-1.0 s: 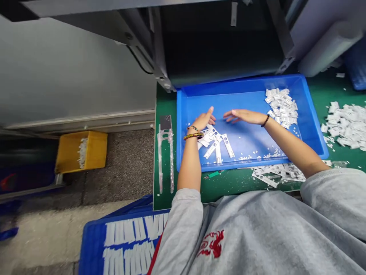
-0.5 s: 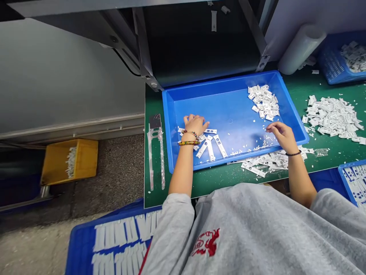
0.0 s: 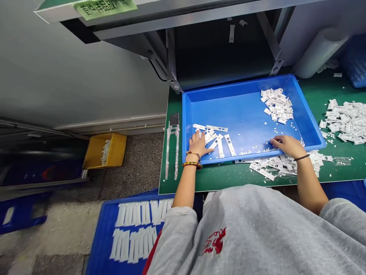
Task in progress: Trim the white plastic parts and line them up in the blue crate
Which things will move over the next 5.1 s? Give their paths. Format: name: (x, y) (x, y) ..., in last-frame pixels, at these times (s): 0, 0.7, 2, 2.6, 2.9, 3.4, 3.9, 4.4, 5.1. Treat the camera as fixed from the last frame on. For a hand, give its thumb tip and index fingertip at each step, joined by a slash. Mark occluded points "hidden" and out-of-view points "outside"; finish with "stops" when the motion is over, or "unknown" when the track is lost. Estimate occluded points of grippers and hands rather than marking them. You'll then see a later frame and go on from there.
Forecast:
white plastic strip: hidden (209, 129) (226, 143) (242, 168) (247, 174) stops
white plastic strip: (217, 128) (217, 128) (217, 128) (210, 122) (210, 123) (211, 113) (230, 139) (243, 148) (254, 169)
left hand: (212, 149)/(204, 133) (206, 133)/(208, 129) (229, 148)/(232, 142) (206, 116)/(209, 112) (203, 118)/(207, 119) (209, 118)/(207, 117) (223, 135)/(224, 131) (211, 134)/(219, 127) (218, 145)/(215, 145)
right hand: (270, 141)/(273, 145) (252, 134)/(253, 135) (232, 155)/(226, 150) (249, 171)/(244, 169) (251, 168)/(246, 165) (250, 152)/(245, 148) (241, 150)/(234, 138) (257, 161)/(250, 154) (262, 174)/(256, 174)

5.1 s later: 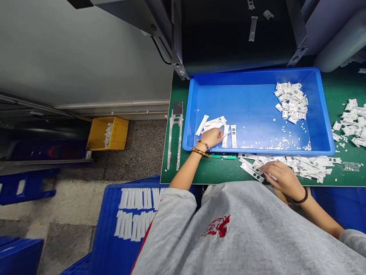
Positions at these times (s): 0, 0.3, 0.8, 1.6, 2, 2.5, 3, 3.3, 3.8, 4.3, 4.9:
white plastic strip: (221, 133) (216, 132) (212, 134) (218, 146) (222, 147) (235, 171) (237, 165) (237, 164) (236, 166) (239, 163) (236, 159)
white plastic strip: (234, 136) (234, 136) (230, 139) (237, 147) (245, 146) (245, 153) (247, 156) (249, 156) (248, 159) (247, 164) (240, 167)
left hand: (222, 139)/(219, 138) (216, 127)/(215, 127) (214, 126)/(216, 127) (214, 136)/(210, 136) (214, 141)/(213, 142) (245, 165)/(242, 172) (247, 164)/(240, 175) (246, 165)/(238, 176) (247, 168)/(239, 179) (242, 164)/(235, 178) (238, 161)/(242, 158)
right hand: (265, 173)/(259, 172) (250, 144)/(246, 144) (235, 140)/(233, 140) (236, 146)/(235, 143) (238, 148)/(236, 147) (241, 152)/(237, 156) (243, 155)/(238, 158) (243, 156)/(238, 159) (243, 159)/(237, 160) (242, 163)/(235, 159) (234, 168)/(230, 162)

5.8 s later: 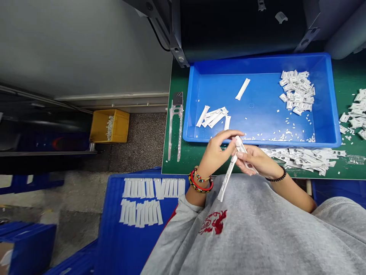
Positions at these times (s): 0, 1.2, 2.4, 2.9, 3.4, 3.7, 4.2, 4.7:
white plastic strip: (228, 177) (243, 158) hidden hidden hidden hidden hidden hidden
white plastic strip: (241, 147) (250, 154) hidden hidden hidden hidden hidden hidden
bunch of white plastic strips: hidden hidden (239, 93) (243, 96) (248, 100) (252, 103) (254, 125) (244, 135)
left hand: (234, 141)/(243, 136) (214, 140)/(222, 138) (223, 139)/(225, 135) unknown
right hand: (236, 154)/(237, 162) (255, 160)/(250, 150) (228, 92)/(234, 94) unknown

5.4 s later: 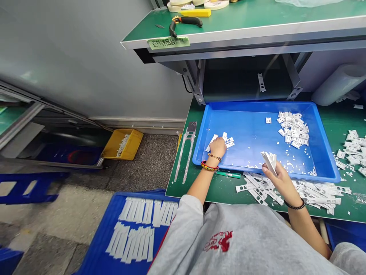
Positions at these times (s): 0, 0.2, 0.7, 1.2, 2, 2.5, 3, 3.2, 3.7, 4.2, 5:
bunch of white plastic strips: (269, 163) (271, 162) (251, 152) (256, 155) (275, 157) (269, 157) (270, 160) (276, 159) (276, 154) (259, 168) (289, 131)
white plastic strip: (211, 143) (211, 143) (211, 143) (211, 143) (211, 143) (211, 143) (211, 143) (211, 143) (211, 143) (211, 143) (220, 142)
white plastic strip: hidden hidden (230, 145) (230, 145) (230, 145) (230, 145) (230, 145) (234, 146) (246, 155) (249, 162) hidden
left hand: (224, 146)/(224, 142) (227, 145)/(228, 144) (249, 157)/(248, 157) (241, 157)/(246, 153) (221, 148)/(224, 146) (230, 151)/(233, 151) (250, 163)/(251, 157) (229, 151)/(231, 147) (237, 154)/(237, 149) (239, 162)/(242, 157) (217, 151)/(219, 146)
right hand: (263, 167)/(263, 166) (262, 166)/(265, 168) (248, 152)/(249, 155) (254, 151)/(251, 155) (272, 152)/(272, 154) (260, 155)/(262, 155) (269, 153)/(269, 151) (274, 152)/(276, 151) (263, 158)/(265, 153) (251, 178)/(251, 170) (282, 138)/(281, 136)

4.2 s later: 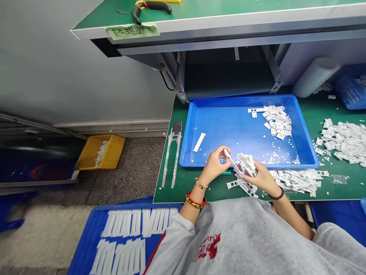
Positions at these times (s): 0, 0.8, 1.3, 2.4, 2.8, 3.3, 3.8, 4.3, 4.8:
bunch of white plastic strips: (247, 164) (273, 124) (268, 107) (266, 116) (255, 147) (247, 152) (252, 173) (271, 140) (255, 120)
white plastic strip: (199, 142) (209, 140) (198, 145) (206, 149) (224, 141) (233, 160) (218, 155) stops
white plastic strip: (256, 110) (256, 110) (257, 111) (253, 115) (239, 148) hidden hidden hidden hidden
left hand: (228, 160)/(230, 154) (206, 151)/(207, 145) (203, 154)/(204, 151) (213, 157)/(212, 153) (239, 146)/(232, 146) (243, 160)/(235, 164) (219, 157)/(222, 162) (217, 159)/(219, 165) (220, 158)/(222, 162)
right hand: (240, 174)/(239, 166) (267, 132)/(267, 130) (268, 114)/(269, 111) (260, 120)/(262, 124) (250, 155)/(249, 152) (242, 162)/(240, 156) (255, 177)/(249, 168) (274, 144)/(274, 141) (255, 126)/(257, 122)

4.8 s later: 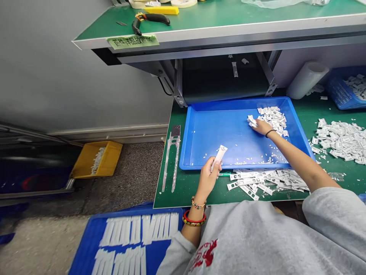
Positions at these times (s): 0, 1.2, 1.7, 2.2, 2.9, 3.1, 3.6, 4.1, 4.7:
green utility knife: (225, 174) (225, 174) (225, 174) (225, 174) (225, 174) (225, 174) (215, 173) (256, 191) (312, 198)
bunch of white plastic strips: (252, 121) (232, 167) (212, 198) (216, 197) (204, 186) (203, 184) (203, 187) (201, 188) (207, 185)
left hand: (220, 160)/(221, 164) (239, 182)/(226, 166) (220, 198)/(207, 189) (221, 196)/(212, 184) (210, 182)/(206, 182) (209, 182)/(204, 180) (208, 183)/(208, 183) (208, 184)/(206, 187) (215, 182)/(212, 187)
right hand: (253, 127)/(254, 124) (226, 175)/(228, 167) (211, 201)/(204, 188) (210, 198)/(207, 190) (242, 185)/(237, 177) (241, 187)/(235, 175) (221, 177)/(214, 173) (249, 188)/(251, 189) (304, 193)/(300, 197)

